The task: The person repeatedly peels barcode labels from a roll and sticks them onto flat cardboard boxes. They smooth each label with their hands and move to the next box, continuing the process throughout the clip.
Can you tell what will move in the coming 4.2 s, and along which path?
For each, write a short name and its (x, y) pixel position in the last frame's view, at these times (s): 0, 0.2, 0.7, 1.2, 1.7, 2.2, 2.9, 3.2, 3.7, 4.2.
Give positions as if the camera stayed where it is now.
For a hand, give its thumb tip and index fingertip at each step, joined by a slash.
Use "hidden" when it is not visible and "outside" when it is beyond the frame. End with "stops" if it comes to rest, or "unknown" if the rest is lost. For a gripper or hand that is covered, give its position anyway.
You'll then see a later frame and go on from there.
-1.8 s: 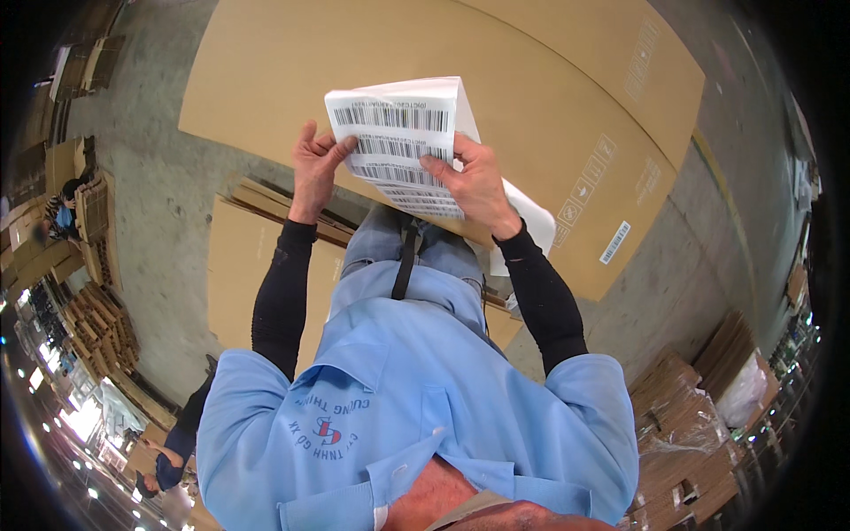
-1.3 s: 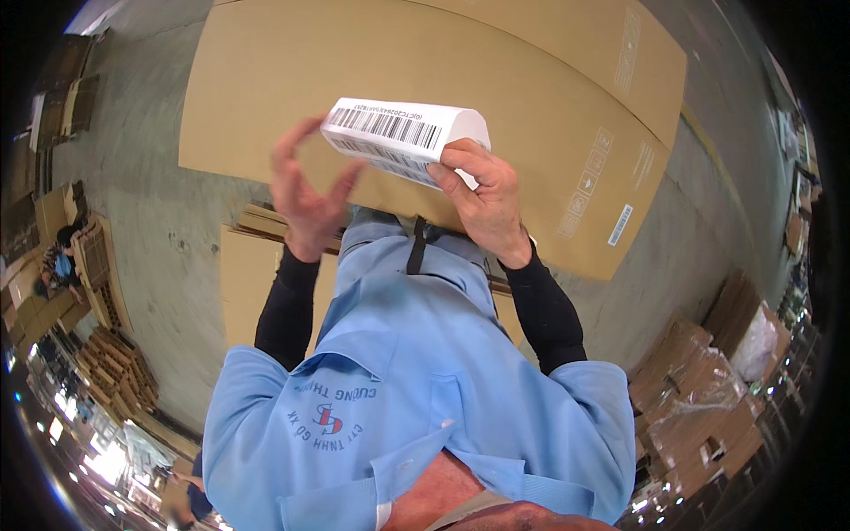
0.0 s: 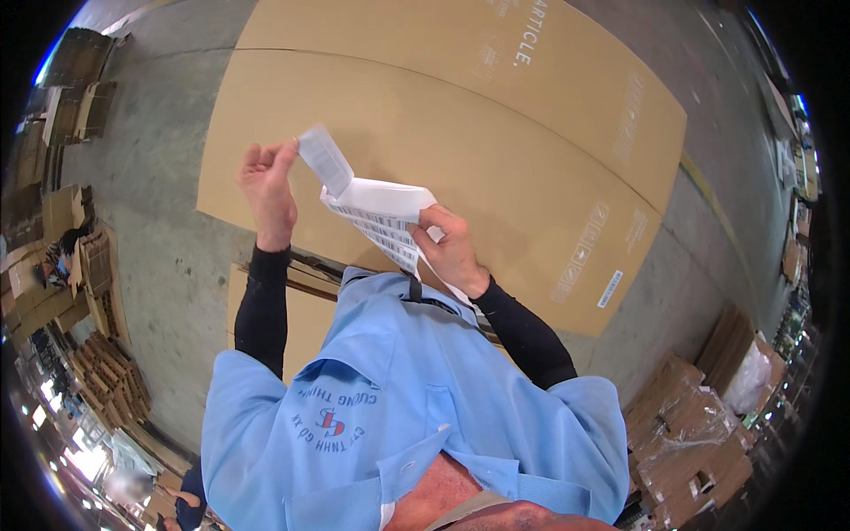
white barcode label backing strip: (392, 219) (382, 191) (369, 164) (401, 190) (401, 193) (403, 196) (394, 222) stops
white barcode label: (325, 159) (295, 122) (316, 123) (315, 140) (300, 134) (255, 129) (419, 152) (442, 177) (438, 190) (449, 142)
white barcode label: (371, 216) (333, 188) hidden hidden hidden hidden hidden hidden hidden hidden
left hand: (295, 145)/(283, 154) (264, 116)/(251, 133) (297, 130)/(291, 135) (265, 138)/(256, 156) (247, 134)/(239, 152) (214, 142)/(214, 159) (420, 201)/(422, 180) (438, 226)/(434, 184) (435, 150)/(432, 132) (442, 103)/(424, 102)
right hand: (413, 229)/(411, 220) (417, 209)/(414, 195) (376, 172)/(368, 178) (442, 189)/(430, 183) (441, 199)/(428, 193) (449, 203)/(436, 199) (407, 191)/(432, 172) (451, 178)/(462, 166) (444, 179)/(443, 167) (443, 170)/(436, 177)

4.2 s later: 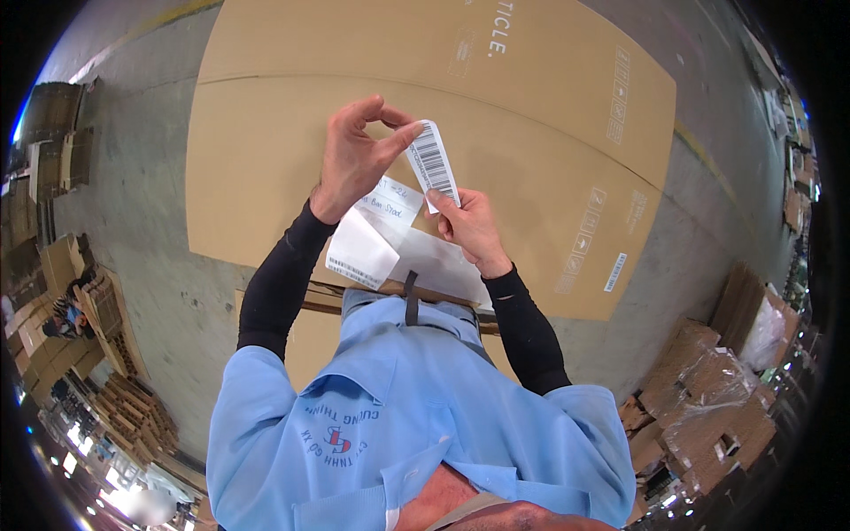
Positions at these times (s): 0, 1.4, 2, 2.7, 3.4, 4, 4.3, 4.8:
white barcode label backing strip: (392, 250) (392, 250) (392, 250) (392, 250) (392, 250) (392, 250) (397, 249) (397, 302)
white barcode label: (433, 166) (462, 53) stops
left hand: (419, 128)/(401, 130) (459, 37)/(452, 34) (459, 44)/(448, 32) (442, 103)/(435, 85) (456, 81)/(456, 58) (432, 164)/(419, 142) (374, 245)/(347, 228) (365, 312)/(352, 297)
right hand: (431, 193)/(425, 200) (443, 76)/(433, 83) (444, 78)/(434, 84) (466, 117)/(460, 119) (517, 140)/(523, 137) (510, 134)/(521, 133) (506, 145)/(514, 139) (460, 289)/(468, 271)

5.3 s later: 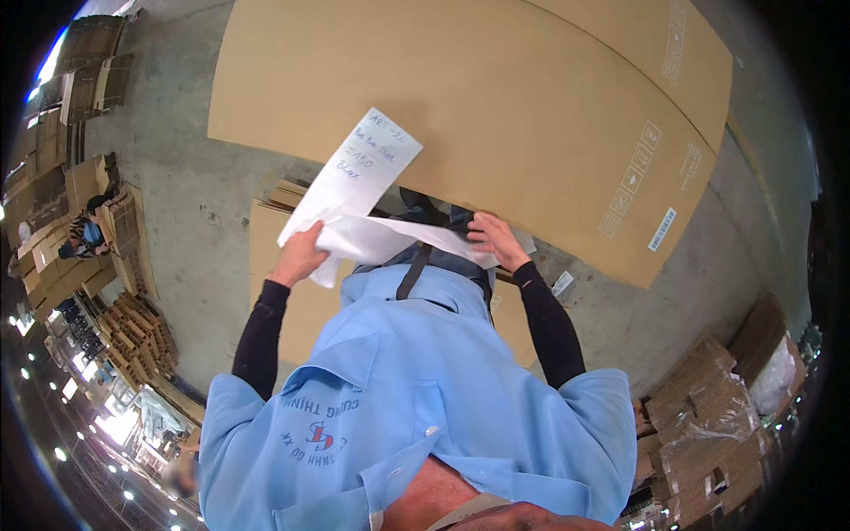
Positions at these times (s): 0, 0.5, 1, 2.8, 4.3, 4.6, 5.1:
white barcode label backing strip: (359, 228) (313, 261) (322, 242) (346, 253) (273, 200) (275, 261) (253, 300)
white barcode label: hidden hidden hidden hidden (294, 192) (351, 213) (344, 258)
large flat cardboard box: (478, 80) (478, 80) (484, 23) hidden (466, 44) stops
left hand: (325, 256)/(317, 229) (279, 310)/(262, 295) (299, 282)/(286, 268) (331, 290)/(314, 290) (264, 211)/(249, 156) (255, 213)/(238, 148) (228, 198)/(216, 118)
right hand: (477, 221)/(476, 219) (480, 192)/(479, 163) (465, 195)/(462, 172) unknown

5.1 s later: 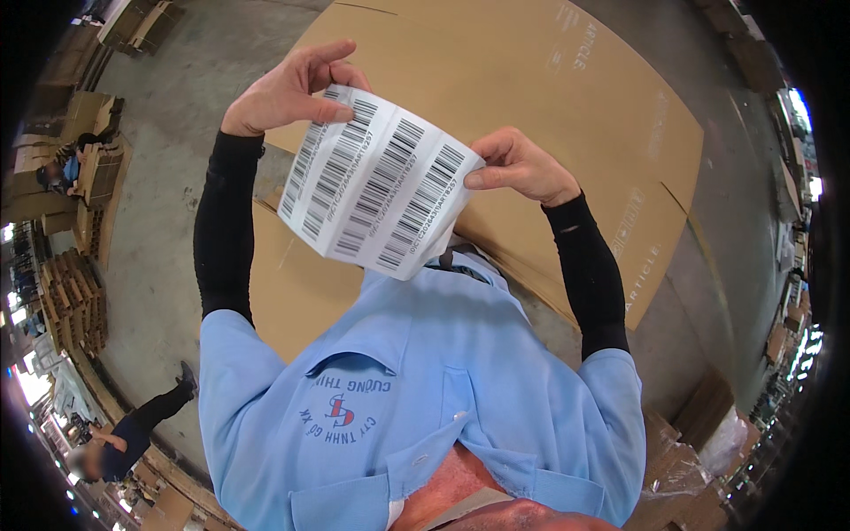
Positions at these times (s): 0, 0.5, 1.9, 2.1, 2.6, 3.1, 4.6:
white barcode label backing strip: (372, 186) (460, 193) (484, 176) (474, 159) (471, 147) (476, 160) (464, 150)
white barcode label: (422, 207) hidden (495, 127) (481, 110) (471, 119) (473, 97) (524, 143)
left hand: (343, 121)/(377, 56) (489, 179)/(474, 167) (499, 141)/(485, 138) (492, 133)/(459, 129) (488, 131)/(478, 128) (450, 79)/(433, 80) (512, 117)/(504, 92)
right hand: (466, 182)/(445, 168) (483, 188)/(473, 177) (497, 164)/(498, 148) (491, 153)/(490, 132) (495, 155)/(490, 132) (516, 161)/(518, 135) (532, 150)/(520, 153)

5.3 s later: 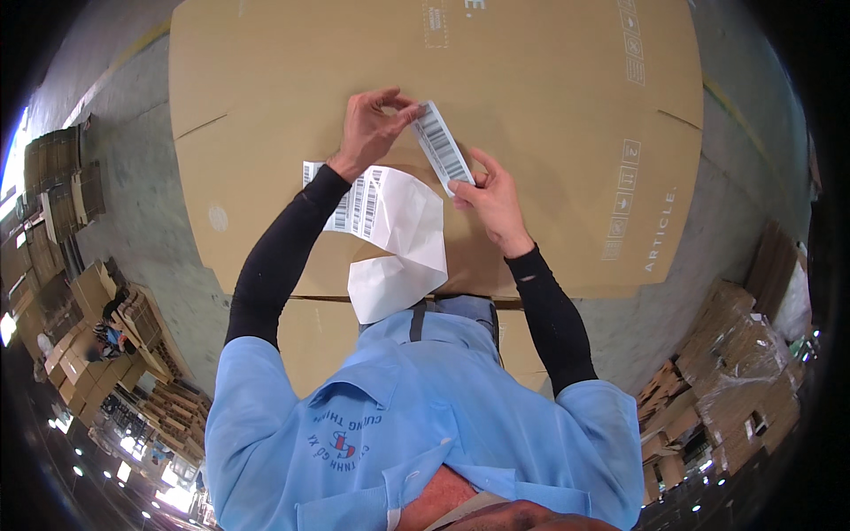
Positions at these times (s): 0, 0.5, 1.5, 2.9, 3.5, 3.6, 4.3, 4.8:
white barcode label backing strip: (398, 226) (398, 226) (398, 226) (398, 226) (398, 226) (398, 226) (366, 276) (368, 277)
white barcode label: (442, 149) (428, 50) (429, 29) (414, 35) stops
large flat cardboard box: (438, 113) (438, 113) (438, 113) (438, 113) (438, 113) (438, 113) (438, 113) (421, 113)
left hand: (419, 109)/(399, 116) (428, 14)/(416, 10) outside (400, 141)/(409, 112) (443, 50)/(422, 27) (441, 82)/(421, 58) (364, 254)/(357, 230) (385, 260)/(356, 252)
right hand: (452, 182)/(460, 157) (428, 80)/(438, 73) (430, 53)/(438, 55) (520, 132)/(532, 126) (512, 135)/(522, 128) (510, 135)/(520, 129) (522, 272)/(549, 273) (542, 272)/(533, 269)

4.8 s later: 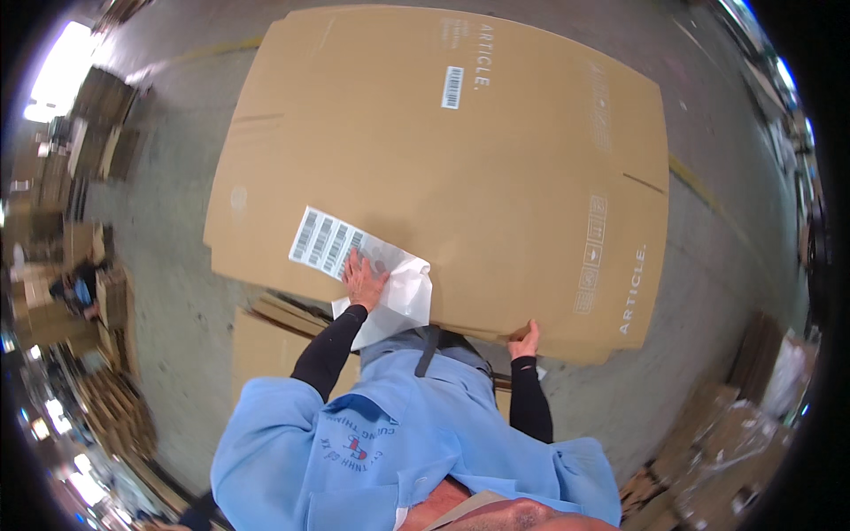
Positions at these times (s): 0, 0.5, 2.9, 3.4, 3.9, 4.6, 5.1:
white barcode label backing strip: (375, 272) (349, 270) (471, 368) (408, 509) outside (309, 496) (312, 413)
white barcode label: (453, 88) (454, 86) hidden (209, 202) (273, 410) (348, 429) (350, 451)
large flat cardboard box: (445, 166) (441, 172) hidden (124, 213) (260, 465) (370, 453) (384, 459)
left hand: (389, 274)/(364, 261) (368, 276)/(359, 278) (499, 346)/(483, 340) (369, 482)/(341, 472) (313, 512)/(291, 503) (288, 469)/(268, 462) (323, 390)/(313, 386)

